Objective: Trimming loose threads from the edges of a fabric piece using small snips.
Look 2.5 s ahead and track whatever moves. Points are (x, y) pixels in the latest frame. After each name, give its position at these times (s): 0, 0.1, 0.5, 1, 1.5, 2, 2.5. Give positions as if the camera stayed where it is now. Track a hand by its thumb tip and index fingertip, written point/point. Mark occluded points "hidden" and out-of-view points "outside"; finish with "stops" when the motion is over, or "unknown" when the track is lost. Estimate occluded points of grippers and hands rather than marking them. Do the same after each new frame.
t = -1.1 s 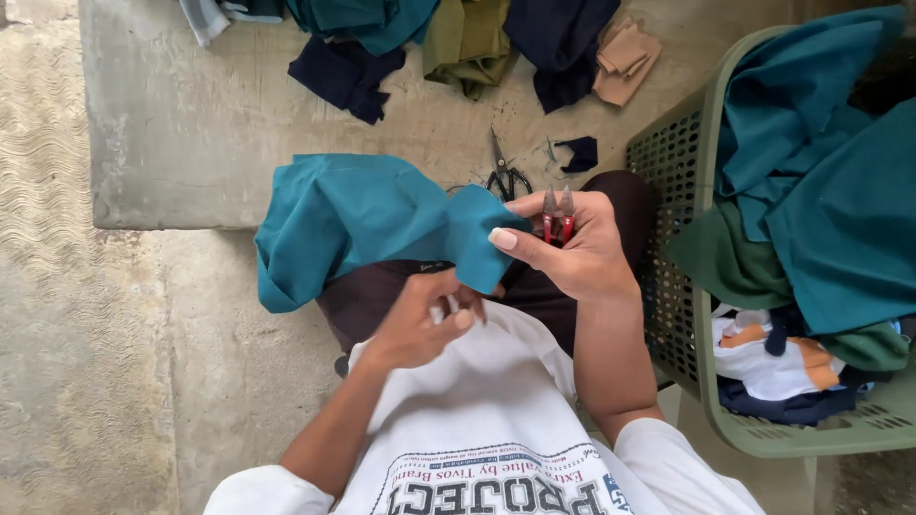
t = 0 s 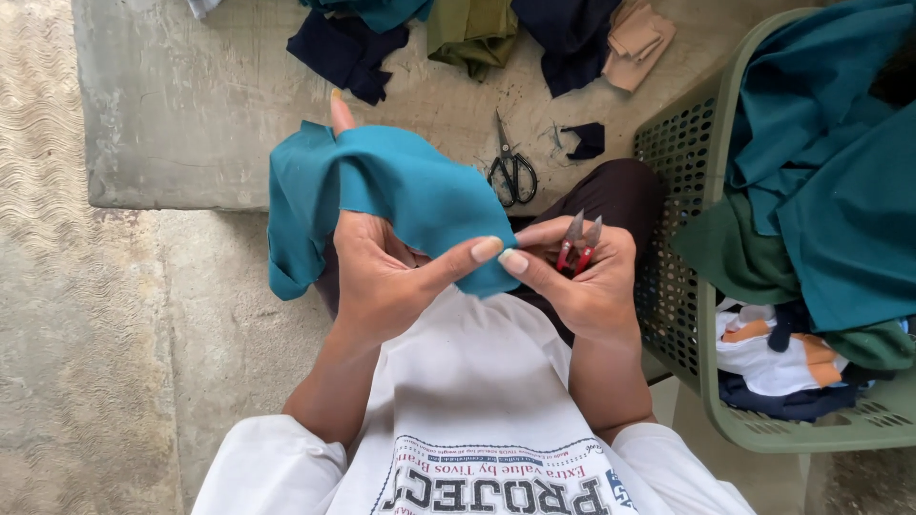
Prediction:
teal fabric piece: (384, 193) (382, 190) (376, 164) (399, 206) (454, 246) (449, 212) (433, 221)
red thread snips: (578, 245) (582, 238) (570, 238) (654, 200) (728, 172) (624, 210) (587, 229)
left hand: (480, 243)/(362, 134) (482, 246)/(329, 111) (445, 206)/(393, 140) (443, 259)/(435, 267) (512, 261)/(511, 269) (537, 193)/(543, 164) (479, 193)/(490, 180)
right hand: (515, 264)/(519, 243) (518, 257)/(521, 236) (516, 253)/(515, 240) (612, 224)/(606, 233) (690, 194)/(673, 189) (568, 225)/(567, 188) (528, 223)/(529, 220)

